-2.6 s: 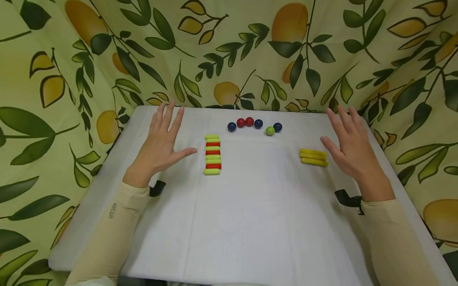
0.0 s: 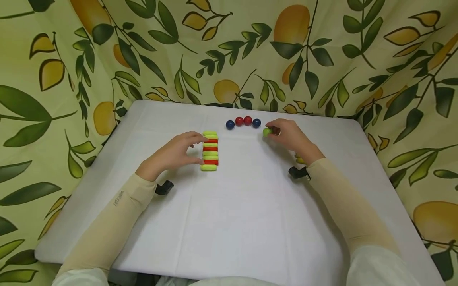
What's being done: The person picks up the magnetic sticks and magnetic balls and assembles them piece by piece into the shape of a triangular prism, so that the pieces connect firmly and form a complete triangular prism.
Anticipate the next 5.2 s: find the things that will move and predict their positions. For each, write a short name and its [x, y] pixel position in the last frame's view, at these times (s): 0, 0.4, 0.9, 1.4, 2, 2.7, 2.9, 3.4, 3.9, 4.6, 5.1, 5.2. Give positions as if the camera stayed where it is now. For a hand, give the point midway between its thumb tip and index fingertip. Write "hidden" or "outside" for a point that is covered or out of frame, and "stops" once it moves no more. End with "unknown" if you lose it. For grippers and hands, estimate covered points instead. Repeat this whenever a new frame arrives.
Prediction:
green magnetic ball: [267, 132] [277, 134] [268, 149] [264, 158] [264, 160] [264, 161] [264, 161] [261, 159] stops
lime green magnetic stick: [209, 168] [209, 168] [209, 168] [211, 167] [213, 172] [217, 172] [222, 168] [239, 154] [247, 156] [251, 156] [251, 155] [247, 155]
left hand: [206, 152] [206, 152] [209, 163] [209, 169] [210, 172] [217, 175] [222, 171] [242, 157] [250, 157] [253, 157] [251, 151] [247, 142]
right hand: [270, 132] [281, 135] [272, 150] [267, 159] [267, 162] [267, 163] [267, 163] [263, 160] [261, 159] stops

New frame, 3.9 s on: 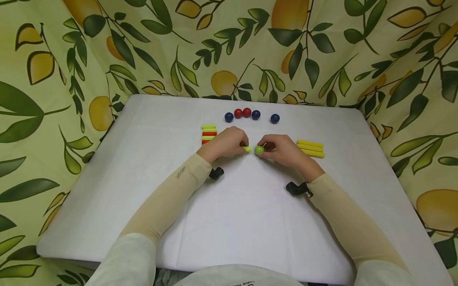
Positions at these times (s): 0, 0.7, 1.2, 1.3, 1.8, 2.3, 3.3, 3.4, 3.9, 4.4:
blue magnetic ball: [229, 117] [229, 117] [229, 117] [229, 117] [229, 117] [229, 118] [236, 120] [234, 125] [230, 139] [234, 146]
left hand: [249, 150] [252, 150] [250, 144] [246, 135] [231, 106] [232, 113] [238, 121] [236, 124] [232, 138] [236, 145]

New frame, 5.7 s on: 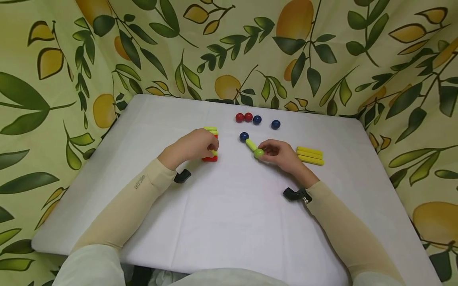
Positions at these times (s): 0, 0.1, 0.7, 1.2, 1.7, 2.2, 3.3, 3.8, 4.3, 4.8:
red magnetic stick: [210, 159] [213, 158] [216, 164] [236, 151] [248, 149] stops
left hand: [215, 154] [212, 158] [216, 166] [238, 153] [252, 151] [254, 152] [245, 109] [243, 117] stops

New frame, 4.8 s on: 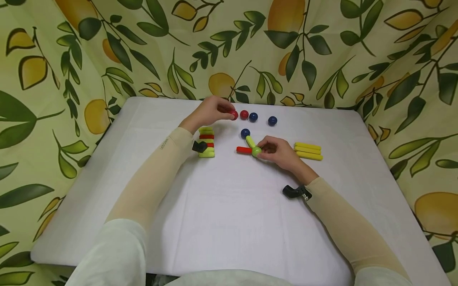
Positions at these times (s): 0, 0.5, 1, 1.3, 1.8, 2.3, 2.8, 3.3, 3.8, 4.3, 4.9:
red magnetic ball: [233, 115] [231, 125] [229, 134] [229, 142] [232, 147] stops
lime green magnetic stick: [206, 129] [206, 129] [206, 129] [206, 129] [206, 129] [206, 129] [206, 129] [208, 128] [205, 127] [220, 121] [230, 129]
left hand: [236, 113] [232, 123] [230, 134] [230, 142] [233, 147] [228, 133] [206, 123] [207, 126] [206, 126] [221, 121] [233, 129]

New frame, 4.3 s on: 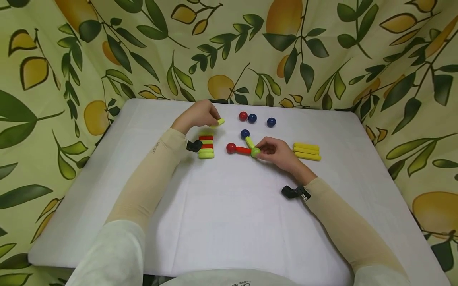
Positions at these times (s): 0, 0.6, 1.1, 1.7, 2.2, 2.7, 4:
lime green magnetic stick: [219, 122] [230, 130] [235, 136] [237, 139] stops
left hand: [220, 122] [232, 130] [238, 135] [240, 138] [240, 140] [241, 138] [209, 129]

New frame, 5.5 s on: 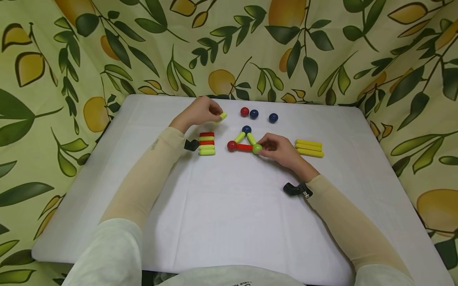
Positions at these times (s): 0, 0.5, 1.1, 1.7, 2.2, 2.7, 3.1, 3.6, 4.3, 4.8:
lime green magnetic stick: [222, 117] [242, 110] [247, 117] [248, 121] stops
red magnetic stick: [207, 134] [207, 134] [207, 134] [207, 134] [207, 134] [207, 134] [209, 134] [207, 132] [219, 120] [226, 126]
left hand: [224, 116] [245, 107] [251, 115] [252, 119] [252, 119] [228, 115] [209, 132] [208, 131] [221, 120] [227, 126]

